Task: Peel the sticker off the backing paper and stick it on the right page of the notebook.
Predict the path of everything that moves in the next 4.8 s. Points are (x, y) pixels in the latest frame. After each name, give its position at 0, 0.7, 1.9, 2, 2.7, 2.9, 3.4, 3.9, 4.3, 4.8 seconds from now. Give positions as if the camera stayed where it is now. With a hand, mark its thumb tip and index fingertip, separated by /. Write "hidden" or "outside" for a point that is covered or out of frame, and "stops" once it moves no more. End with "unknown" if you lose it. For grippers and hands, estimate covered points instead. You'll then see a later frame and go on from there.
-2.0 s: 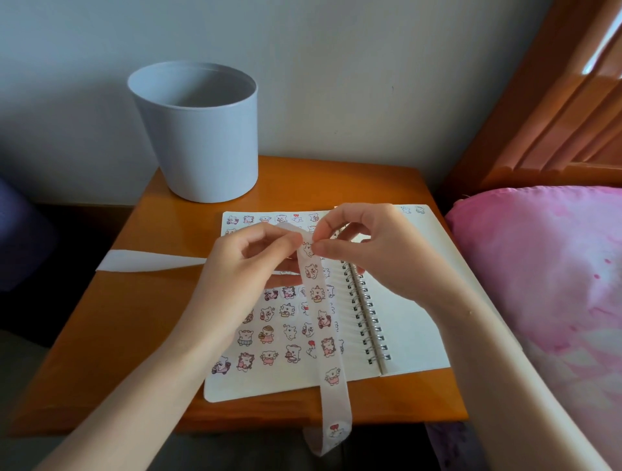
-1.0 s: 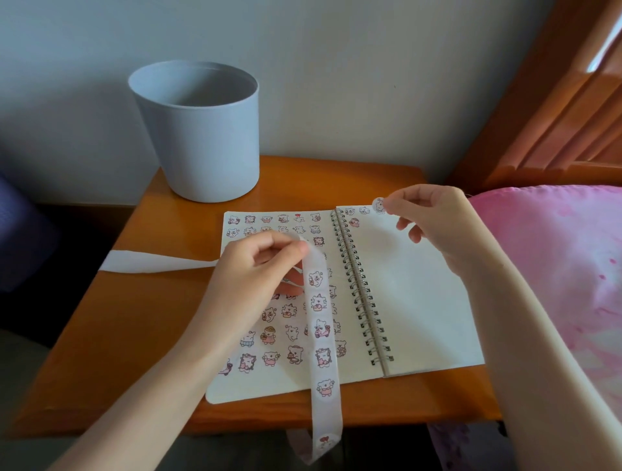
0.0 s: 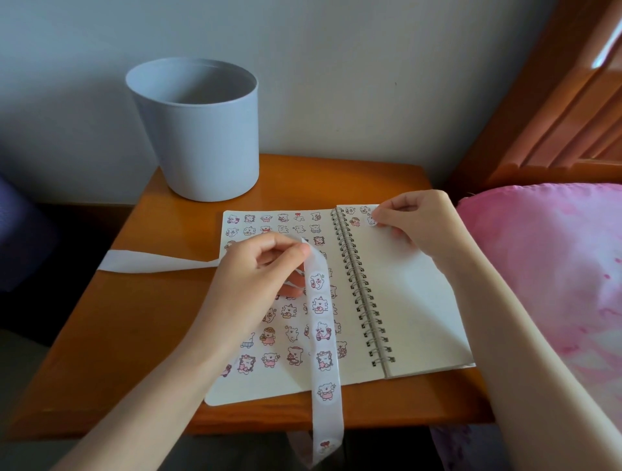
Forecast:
long white sticker backing strip: (316, 264) (315, 266) (315, 266) (315, 265) (314, 266) (313, 264) (295, 250) (297, 253) (306, 255) (308, 258)
small white cartoon cat sticker: (317, 282) (316, 281) (316, 282) (315, 282) (315, 281) (314, 278) (295, 258) (294, 244) (303, 233) (304, 236)
small cartoon cat sticker with orange detail: (320, 305) (319, 306) (319, 306) (318, 307) (318, 306) (317, 302) (300, 282) (300, 267) (305, 257) (307, 260)
small dark pink cartoon sticker: (323, 331) (323, 332) (323, 332) (323, 332) (322, 331) (321, 328) (304, 309) (305, 293) (307, 282) (310, 285)
small squarish dark-outlined cartoon sticker: (325, 360) (324, 360) (324, 361) (324, 360) (324, 360) (322, 357) (307, 336) (309, 320) (310, 307) (312, 310)
left hand: (308, 246)/(318, 248) (308, 246)/(318, 250) (305, 247)/(315, 250) (307, 247)/(316, 250) (306, 246)/(316, 248) (307, 240)/(315, 242) (280, 218)/(292, 223) (273, 204)/(293, 220) (308, 239)/(310, 229) (309, 237)/(313, 231)
right hand: (371, 212)/(374, 214) (367, 214)/(375, 211) (365, 214)/(377, 206) (377, 213)/(379, 204) (371, 204)/(379, 197) (372, 194)/(369, 195) (304, 255)/(308, 240) (300, 247)/(305, 232) (304, 236)/(306, 224) (303, 234)/(309, 229)

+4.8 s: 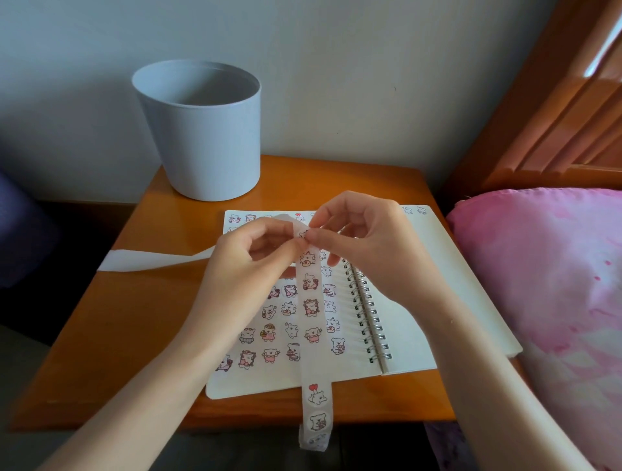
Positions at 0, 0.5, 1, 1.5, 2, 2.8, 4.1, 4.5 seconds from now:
small white cartoon cat sticker: (304, 235) (303, 245) (365, 215) (387, 216) (383, 219) stops
small cartoon cat sticker with orange detail: (307, 258) (310, 265) (312, 270) (313, 276) stops
small dark pink cartoon sticker: (310, 283) (316, 289) (316, 294) (317, 299) stops
small squarish dark-outlined cartoon sticker: (311, 307) (321, 313) (318, 319) (320, 324) stops
left hand: (309, 236)/(313, 230) (296, 228)/(304, 229) (300, 235)/(309, 231) (302, 240)/(312, 238) stops
right hand: (304, 233)/(310, 228) (301, 240)/(306, 236) (363, 211)/(366, 212) (391, 209)/(390, 213) (385, 212)/(386, 215) (379, 215)/(388, 210) (386, 216)/(391, 209) (376, 206)/(393, 207)

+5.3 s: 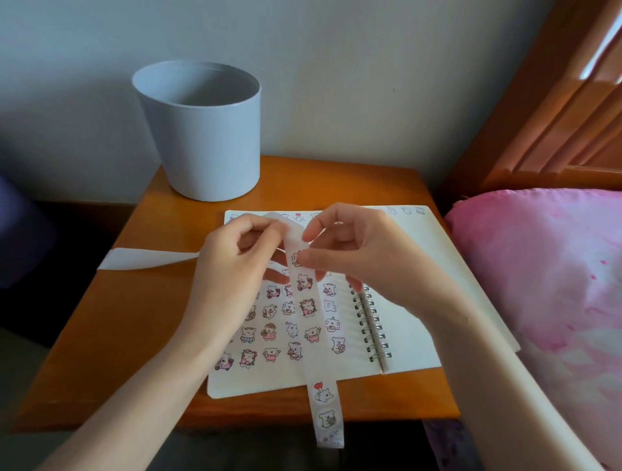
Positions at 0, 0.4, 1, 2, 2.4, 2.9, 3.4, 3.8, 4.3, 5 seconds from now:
long white sticker backing strip: (298, 254) (302, 255) (313, 256) (313, 259) stops
small cartoon cat sticker with orange detail: (298, 258) (301, 251) (310, 239) (373, 211) (401, 218) (397, 219) stops
small dark pink cartoon sticker: (304, 282) (309, 274) (314, 262) (317, 275) stops
small squarish dark-outlined cartoon sticker: (308, 307) (317, 297) (317, 285) (318, 298) stops
left hand: (282, 220)/(293, 222) (280, 214)/(294, 216) (313, 240)/(312, 228) (300, 238)/(311, 238) stops
right hand: (297, 254)/(306, 242) (304, 252)/(306, 239) (310, 240)/(314, 231) (370, 207)/(375, 208) (405, 211)/(403, 215) (399, 211)/(401, 213) (398, 211)/(398, 214) (396, 213)/(398, 215) (400, 212)/(403, 209) (408, 207)/(408, 204)

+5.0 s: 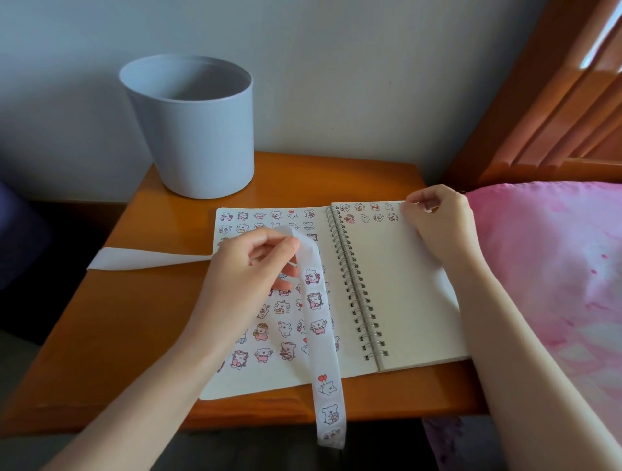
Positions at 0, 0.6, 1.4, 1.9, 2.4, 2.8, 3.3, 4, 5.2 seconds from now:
long white sticker backing strip: (309, 260) (310, 260) (310, 260) (297, 253) (289, 253) (308, 257) stops
small dark pink cartoon sticker: (312, 277) (312, 277) (313, 277) (297, 257) (288, 245) (303, 229) (302, 229) (301, 231) (295, 241)
small squarish dark-outlined cartoon sticker: (315, 300) (314, 300) (315, 300) (303, 282) (295, 268) (307, 253) (306, 253) (305, 253) (305, 260)
left hand: (297, 235)/(307, 236) (297, 234)/(308, 237) (296, 234)/(306, 236) (276, 212)/(288, 223) (264, 201)/(280, 211) (303, 233)/(308, 225) (303, 233)/(309, 222) (301, 235)/(307, 225) (282, 222)/(293, 234)
right hand: (405, 203)/(405, 199) (400, 203)/(404, 200) (412, 212)/(402, 202) (297, 216)/(306, 226) (293, 246)/(292, 234) (305, 231)/(305, 222) (304, 230)/(308, 221) (303, 231)/(304, 221) (295, 237)/(295, 232)

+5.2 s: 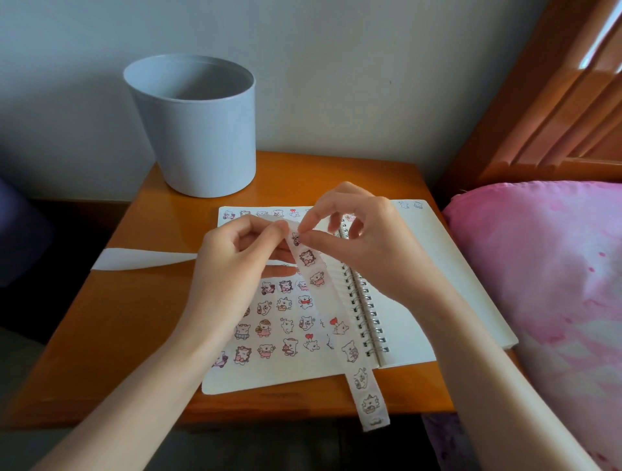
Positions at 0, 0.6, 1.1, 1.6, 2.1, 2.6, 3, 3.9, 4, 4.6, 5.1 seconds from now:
small dark pink cartoon sticker: (297, 239) (406, 207) (410, 212) stops
small squarish dark-outlined cartoon sticker: (307, 257) (315, 268) (315, 271) (316, 272) (316, 272) (314, 272) (316, 273) (313, 268) (310, 262) (304, 243) (310, 238)
left hand: (285, 220)/(295, 232) (295, 233)/(306, 239) (297, 235)/(305, 240) (297, 235)/(305, 239) (297, 236)/(306, 241) (297, 237)/(305, 241) (297, 236)/(306, 241) (296, 228)/(305, 236) (291, 222)/(300, 226) (276, 204)/(299, 227) (309, 234)/(312, 227)
right hand: (297, 235)/(298, 230) (411, 196)/(405, 201) (413, 205)/(410, 207) (410, 206)/(408, 208) (408, 207)/(407, 206) (418, 207)/(416, 202) (419, 210)/(415, 200) (410, 181)/(405, 182) (370, 190)/(369, 195) (307, 243)/(307, 233) (311, 237)/(312, 228)

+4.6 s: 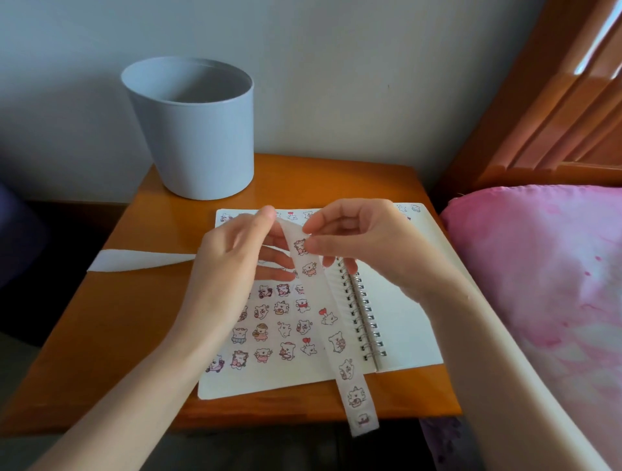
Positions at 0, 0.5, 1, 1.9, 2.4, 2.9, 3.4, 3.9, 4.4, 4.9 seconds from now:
long white sticker backing strip: (305, 255) (311, 254) (313, 262) stops
small squarish dark-outlined cartoon sticker: (301, 247) (307, 242) (308, 252) (411, 211) (420, 215) stops
left hand: (274, 207)/(297, 230) (306, 237)/(310, 231) (301, 238)/(307, 237) (303, 246)/(310, 248) stops
right hand: (305, 247)/(305, 236) (308, 241)/(309, 232) (307, 249)/(311, 244) (414, 207)/(413, 205) (425, 211)/(420, 211) (423, 210)/(420, 210) (418, 212)/(419, 208) (413, 204)/(424, 201) (425, 210)/(426, 204) (439, 216)/(430, 203)

